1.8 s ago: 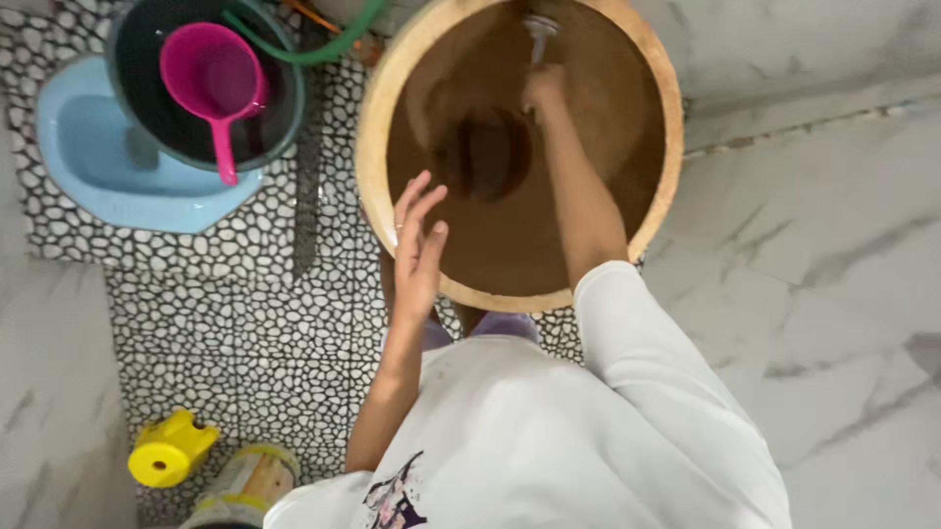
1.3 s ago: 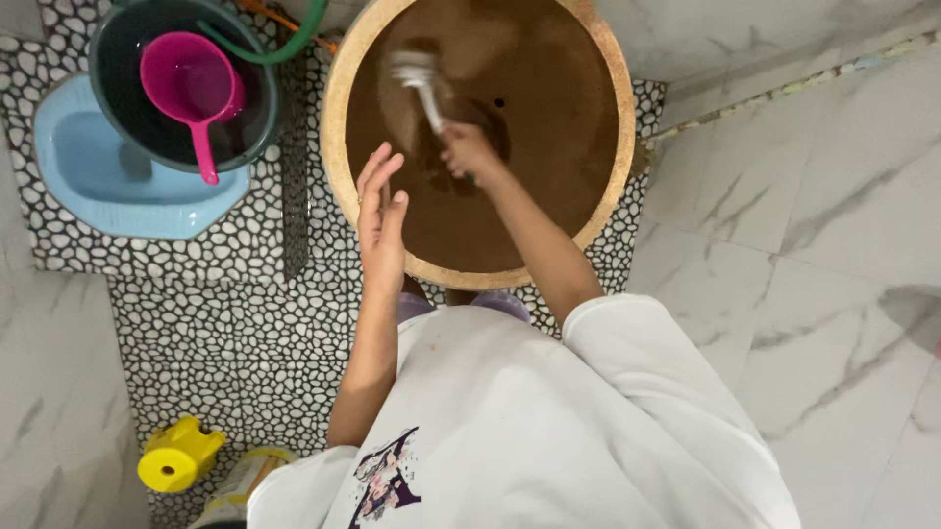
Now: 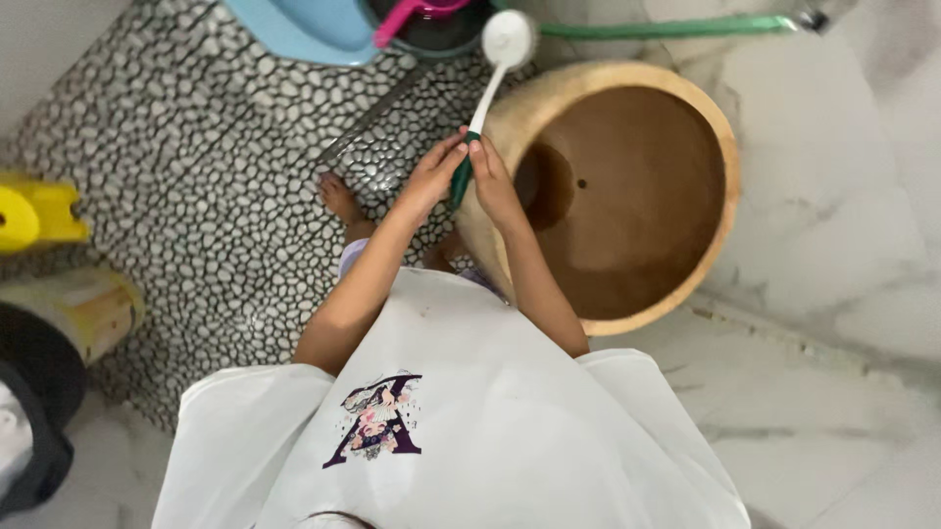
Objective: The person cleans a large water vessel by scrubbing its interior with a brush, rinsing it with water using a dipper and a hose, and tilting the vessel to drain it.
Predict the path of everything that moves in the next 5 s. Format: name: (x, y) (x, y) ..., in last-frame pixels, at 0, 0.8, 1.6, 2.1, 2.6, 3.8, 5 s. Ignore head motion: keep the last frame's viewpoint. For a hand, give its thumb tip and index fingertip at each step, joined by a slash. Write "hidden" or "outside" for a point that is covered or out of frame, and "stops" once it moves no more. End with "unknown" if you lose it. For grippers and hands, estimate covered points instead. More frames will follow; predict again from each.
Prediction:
white scrub brush with green handle: (485, 103) (430, 156) (413, 186) outside stops
pink plastic water dipper: (423, 9) (423, 9) (612, 74) (527, 93) (495, 93) (616, 110) (764, 2)
left hand: (460, 148)/(466, 140) (431, 210)/(421, 201) (434, 194)/(404, 187) (406, 195)/(391, 176) (400, 187)/(394, 161) (437, 110)/(437, 85) (351, 93)/(346, 69)
right hand: (477, 146)/(463, 135) (592, 114)/(589, 130) (603, 57)/(543, 63) (532, 135)/(573, 92) (501, 127)/(525, 108) (610, 143)/(624, 121) (717, 31)/(790, 13)

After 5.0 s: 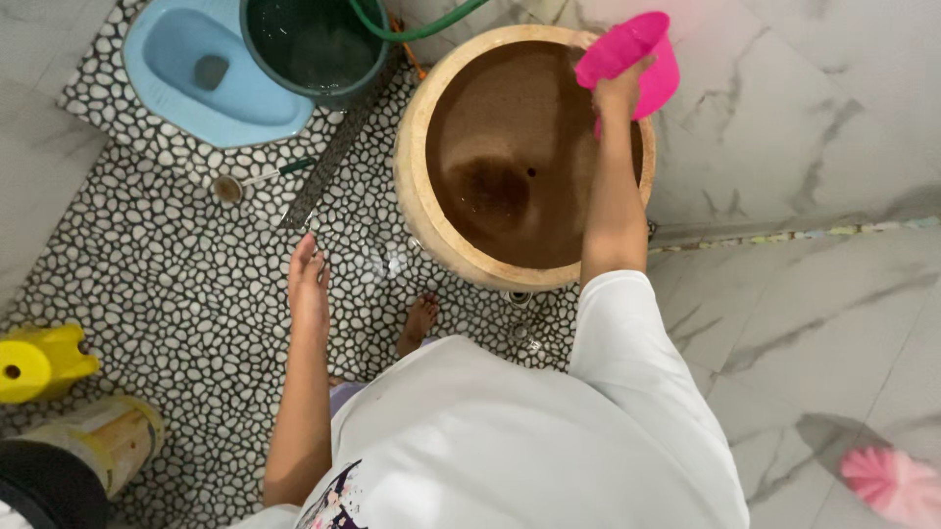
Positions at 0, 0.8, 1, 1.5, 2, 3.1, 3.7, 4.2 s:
pink plastic water dipper: (629, 68) (506, 78) (520, 85) (594, 153) (706, 190) (432, 152) (411, 217) (541, 288)
left hand: (317, 254)/(308, 234) (362, 229)/(354, 207) (367, 231)/(361, 209) (389, 225)/(389, 202) (422, 227)/(428, 208) (395, 338)/(401, 315) (384, 379)/(390, 356) (386, 276)/(399, 257)
right hand: (609, 89)/(662, 57) (524, 109)/(540, 49) (536, 125)/(553, 61) (598, 198)/(632, 150) (667, 219)/(696, 176) (455, 196)/(457, 183) (429, 257)/(428, 269) (527, 347)/(525, 341)

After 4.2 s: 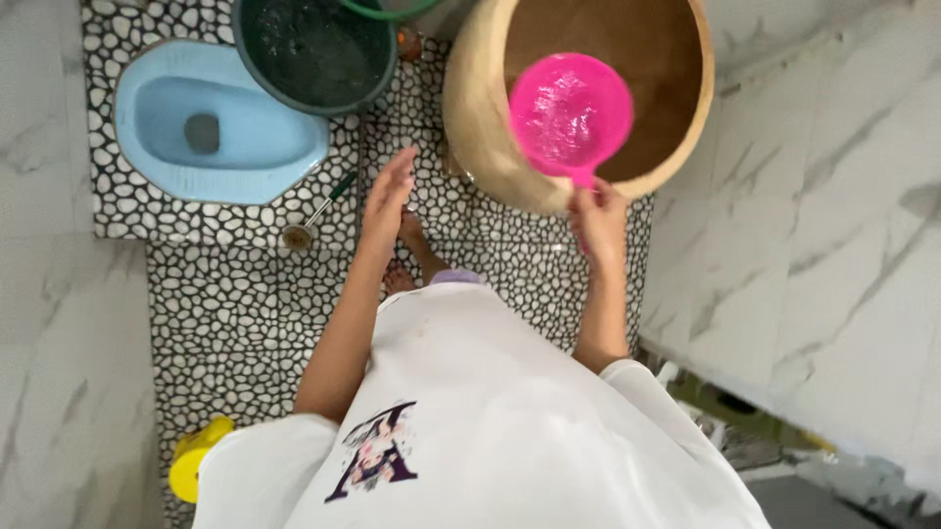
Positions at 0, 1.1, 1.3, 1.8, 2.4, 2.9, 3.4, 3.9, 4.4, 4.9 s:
pink plastic water dipper: (570, 116) (599, 126) (623, 172) (575, 112) (549, 144) (540, 47) (489, 12) (285, 103) (332, 118) (324, 162)
left hand: (409, 176)/(411, 152) (378, 138)/(385, 110) (383, 134)/(392, 109) (354, 167)/(353, 134) (336, 167)/(337, 137) (332, 177)/(331, 148) (332, 177)/(328, 147) (323, 211)/(311, 186) (336, 276)/(326, 253) (329, 282)/(320, 259)
right hand: (582, 184)/(575, 182) (607, 168)/(597, 173) (613, 208)/(602, 215) (566, 134)/(572, 140) (550, 182)/(562, 188) (514, 77)/(529, 78) (486, 24)/(500, 10) (362, 157)/(356, 139) (380, 168)/(365, 150) (367, 194)/(367, 204)

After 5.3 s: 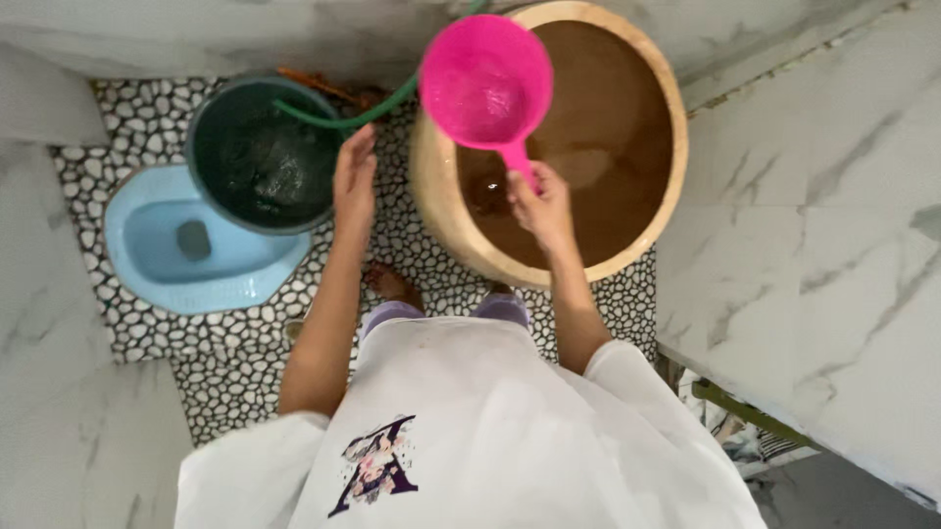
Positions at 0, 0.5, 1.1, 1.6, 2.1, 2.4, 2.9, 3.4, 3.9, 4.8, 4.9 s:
pink plastic water dipper: (487, 85) (576, 112) (560, 103) (539, 120) (461, 41) (409, 18) (382, 32) (365, 95) (366, 86) (494, 160) (434, 126)
left hand: (367, 153)/(365, 129) (401, 76)/(400, 59) (503, 192)/(497, 146) (475, 130)/(480, 125) (401, 89)/(404, 71) (342, 80)/(344, 61) (348, 169)/(341, 151) (425, 244)/(406, 223) (425, 228)/(412, 206) (398, 170)/(386, 155) (382, 180)/(374, 162)
right hand: (515, 174)/(514, 172) (565, 181)/(575, 183) (545, 187)/(556, 193) (527, 199)/(539, 201) (487, 132)/(496, 127) (466, 111)/(473, 104) (440, 106)/(440, 88) (404, 121)/(405, 121) (446, 126)/(438, 134) (519, 151)/(525, 162) (475, 116)/(477, 130)

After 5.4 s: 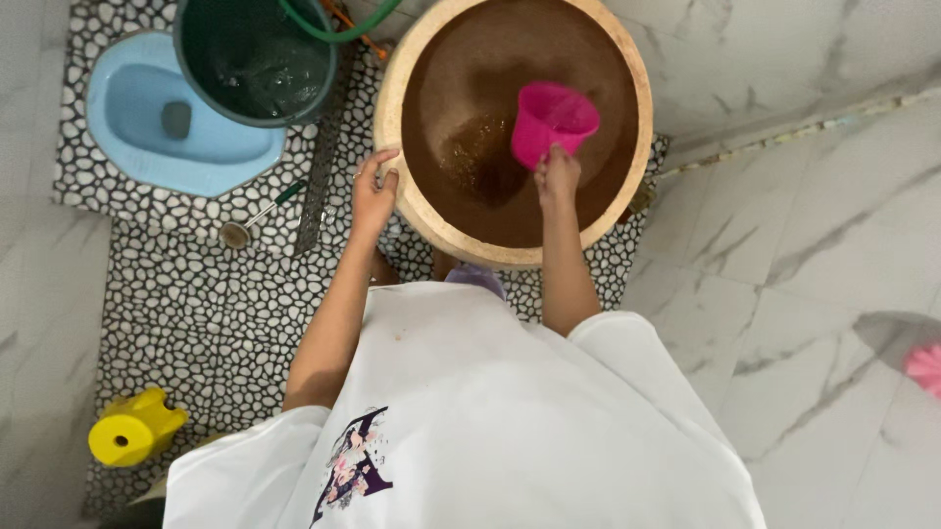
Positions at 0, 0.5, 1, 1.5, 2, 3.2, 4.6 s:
pink plastic water dipper: (554, 125) (501, 109) (522, 157) (577, 136) (602, 117) (422, 160) (468, 133)
left hand: (394, 172)/(397, 153) (409, 176)/(415, 157) (418, 172)/(422, 153) (416, 174)/(404, 164) (412, 193)/(412, 179) (417, 229)/(414, 216) (388, 131)/(390, 115)
right hand: (554, 144)/(547, 155) (550, 135)/(541, 139) (553, 190)/(546, 189) (575, 174)/(570, 175) (536, 207)/(548, 197) (472, 226)/(460, 231) (509, 164)/(519, 161)

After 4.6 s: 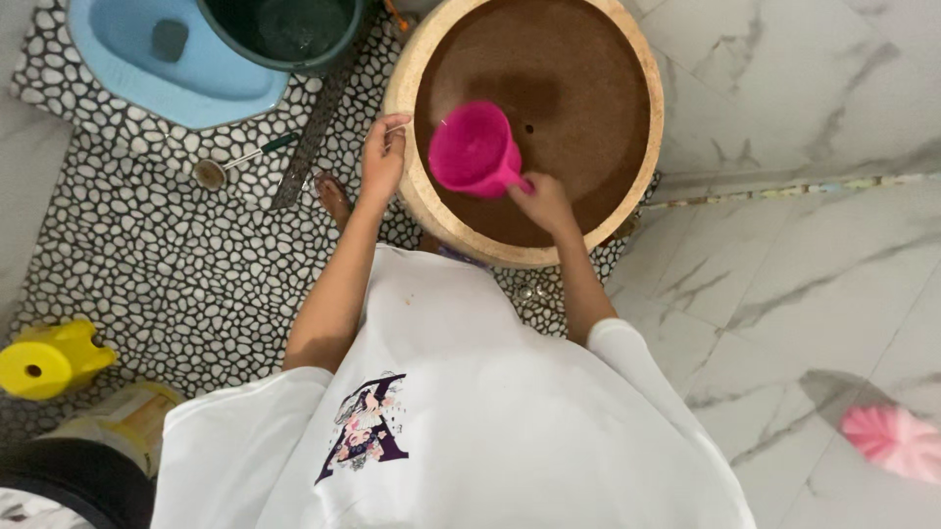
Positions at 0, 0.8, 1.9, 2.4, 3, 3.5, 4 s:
pink plastic water dipper: (476, 150) (554, 59) (540, 130) (398, 80) (386, 134) (501, 119) (587, 229)
left hand: (400, 131)/(405, 117) (386, 137)/(391, 128) (423, 151)/(428, 139) (400, 189)/(405, 181) (376, 246)/(381, 234) (427, 196)/(432, 188) (437, 198)/(427, 153)
right hand: (510, 187)/(519, 186) (577, 113)/(569, 105) (527, 211)/(535, 196) (440, 160)/(440, 139) (394, 159)/(400, 159) (524, 213)/(528, 189) (599, 272)/(606, 259)

